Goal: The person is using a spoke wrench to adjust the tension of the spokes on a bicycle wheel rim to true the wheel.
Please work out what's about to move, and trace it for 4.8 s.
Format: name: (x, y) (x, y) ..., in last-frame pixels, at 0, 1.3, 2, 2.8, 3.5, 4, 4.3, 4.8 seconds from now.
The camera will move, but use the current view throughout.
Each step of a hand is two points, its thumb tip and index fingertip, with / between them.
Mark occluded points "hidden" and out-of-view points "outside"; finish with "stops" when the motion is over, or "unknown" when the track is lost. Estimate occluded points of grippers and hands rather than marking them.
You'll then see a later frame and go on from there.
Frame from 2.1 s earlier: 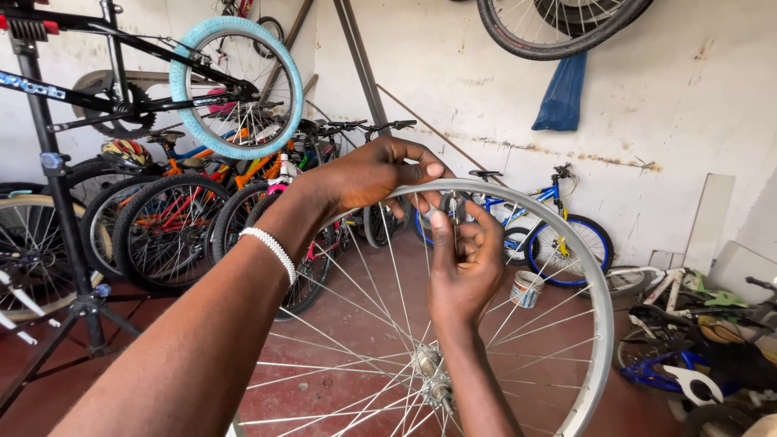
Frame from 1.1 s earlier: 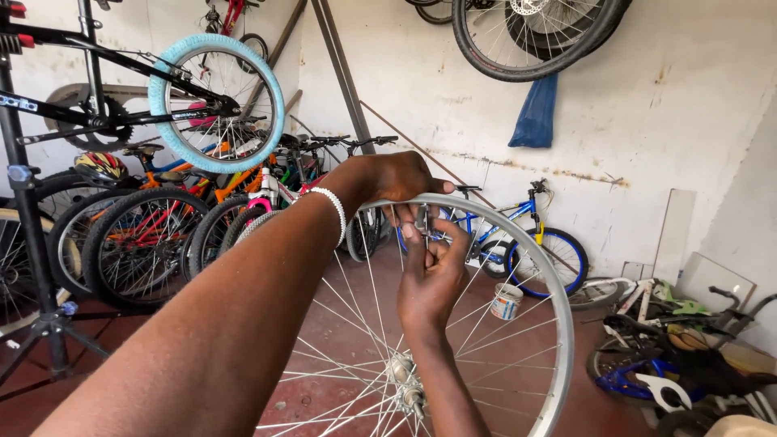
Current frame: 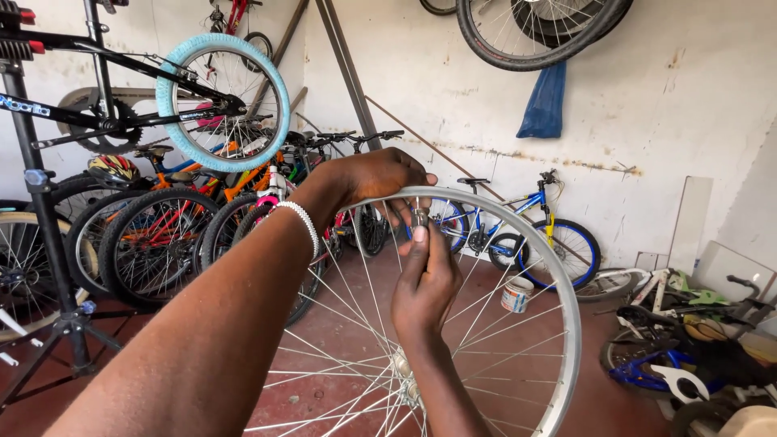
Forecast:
small round metal spoke wrench: (420, 216) (418, 213) (413, 215) (417, 212) (384, 264) (379, 261) (381, 266) (391, 233)
left hand: (434, 181)/(433, 197) (429, 181)/(428, 194) (428, 183)/(423, 193) (423, 189)/(429, 187) (435, 181)/(428, 198) (433, 181)/(428, 213) (433, 182)/(428, 211) (439, 180)/(434, 200)
right hand: (423, 234)/(416, 222) (430, 219)/(439, 213) (423, 218)/(398, 237) (402, 218)/(427, 218) (367, 272)/(399, 252) (358, 272)/(391, 258) (361, 277)/(393, 263) (374, 241)/(405, 224)

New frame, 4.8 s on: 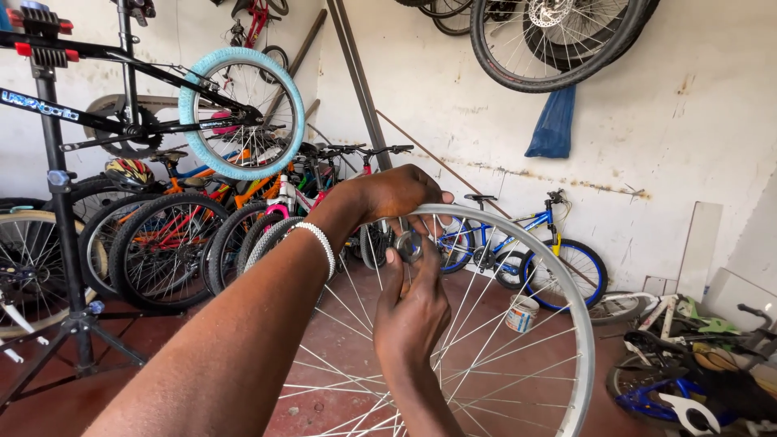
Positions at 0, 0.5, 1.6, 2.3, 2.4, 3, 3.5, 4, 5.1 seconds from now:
small round metal spoke wrench: (408, 245) (402, 233) (403, 236) (402, 234) (402, 235) (403, 240) (401, 234) (400, 234) (431, 244)
left hand: (455, 196)/(449, 214) (449, 195)/(450, 210) (424, 178)/(404, 199) (427, 188)/(413, 205) (436, 176)/(429, 207) (429, 225)/(426, 213) (444, 211)/(418, 227) (443, 211)/(416, 226) (444, 227)/(416, 233)
right hand: (391, 252)/(421, 237) (381, 234)/(417, 227) (409, 243)/(409, 253) (406, 243)/(409, 251) (405, 241)/(414, 249) (416, 245)/(415, 253) (411, 242)/(405, 253) (395, 246)/(407, 243) (415, 243)/(444, 230)

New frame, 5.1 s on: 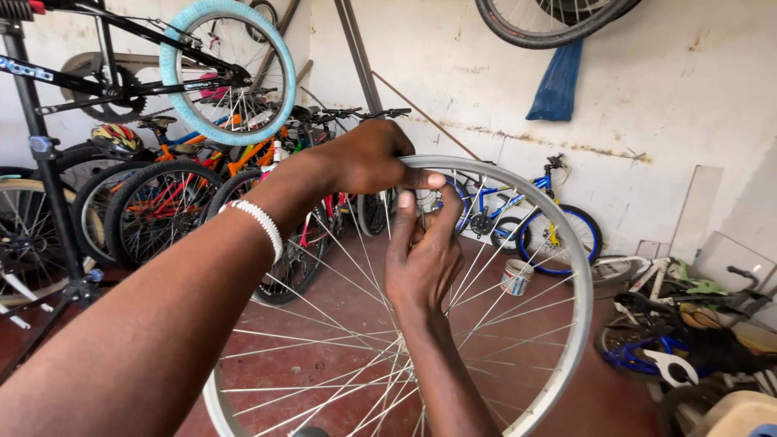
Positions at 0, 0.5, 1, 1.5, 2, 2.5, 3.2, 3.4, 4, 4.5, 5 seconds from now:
small round metal spoke wrench: (424, 200) (465, 193) (449, 192) (446, 191) (445, 192) (445, 190) (442, 190) (444, 191) (418, 197) (408, 195) (404, 189)
left hand: (437, 182)/(409, 190) (490, 142)/(464, 170) (462, 156)/(456, 183) (450, 150)/(457, 166) (452, 155)/(448, 176) (447, 153)/(451, 165) (447, 153)/(445, 167) (447, 152)/(453, 166) (446, 155)/(454, 158) stops
right hand: (407, 199)/(437, 186) (467, 202)/(464, 210) (431, 201)/(473, 188) (448, 197)/(461, 193) (426, 202)/(461, 189) (457, 199)/(456, 191) (453, 199)/(439, 196) (451, 199)/(454, 193) (431, 199)/(430, 198) (418, 197)/(418, 192) (404, 195)/(397, 197)

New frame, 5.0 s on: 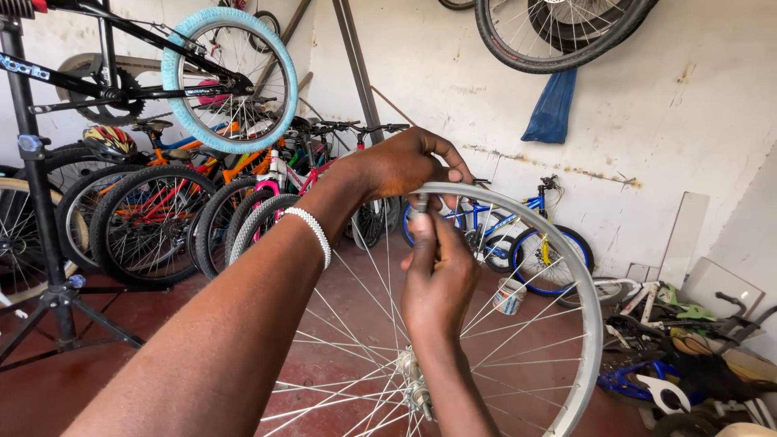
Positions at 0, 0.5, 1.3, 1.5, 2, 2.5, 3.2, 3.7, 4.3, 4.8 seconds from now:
right hand: (423, 216)/(414, 218) (414, 224)/(440, 218) (397, 227)/(446, 213) (417, 224)/(441, 209) (453, 216)/(436, 221) (417, 226)/(445, 213) (445, 215)/(419, 217) (439, 224)/(407, 244) (418, 221)/(434, 217) (448, 225)/(419, 243)

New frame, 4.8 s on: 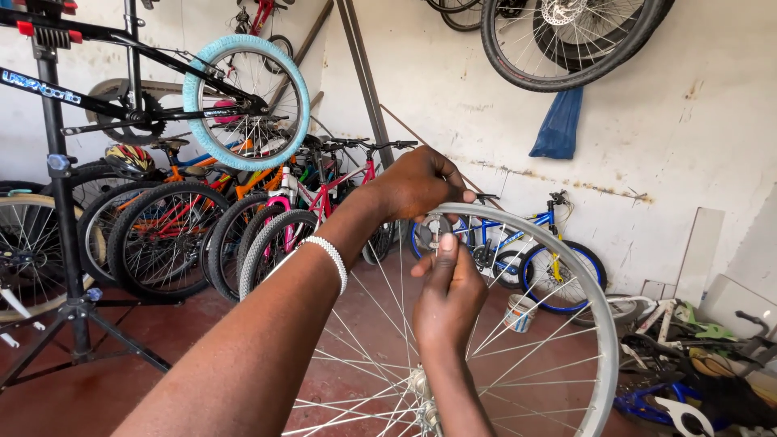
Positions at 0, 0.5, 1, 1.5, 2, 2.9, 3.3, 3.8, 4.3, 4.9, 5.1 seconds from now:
small round metal spoke wrench: (435, 232) (439, 235) (457, 252) (474, 257) (483, 242) (449, 231) (448, 230) (451, 234) (445, 230) (458, 228) (450, 233)
left hand: (466, 198)/(469, 203) (470, 199)/(471, 202) (458, 153)/(448, 165) (443, 199)/(436, 210) (476, 195)/(462, 208) (457, 190)/(464, 199) (456, 194)/(458, 203) (466, 210)/(452, 221) (476, 207)/(462, 219) (470, 230)/(450, 212) (473, 222)/(455, 208)
right hand: (453, 240)/(425, 257) (469, 230)/(435, 232) (457, 252)/(442, 276) (476, 257)/(453, 274) (478, 250)/(478, 250) (440, 244)/(444, 233) (460, 243)/(435, 235) (430, 239)/(469, 224) (445, 242)/(465, 232) (449, 251)/(494, 246) (464, 238)/(507, 202)

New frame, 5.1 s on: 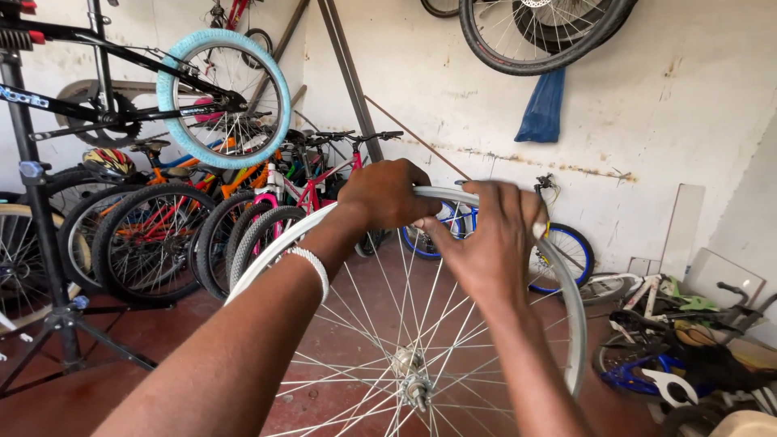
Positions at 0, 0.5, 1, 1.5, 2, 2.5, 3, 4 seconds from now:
left hand: (441, 208)/(425, 196) (436, 211)/(437, 211) (439, 217)/(424, 213) (426, 211)/(424, 207) (413, 219)/(423, 209) (427, 221)/(426, 199) (442, 226)/(432, 205) (414, 225)/(416, 193)
right hand: (432, 224)/(471, 186) (420, 243)/(447, 212) (410, 239)/(439, 178) (431, 229)/(442, 196) (412, 234)/(447, 216) (435, 232)/(442, 209) (442, 229)/(442, 208) (415, 234)/(445, 214)

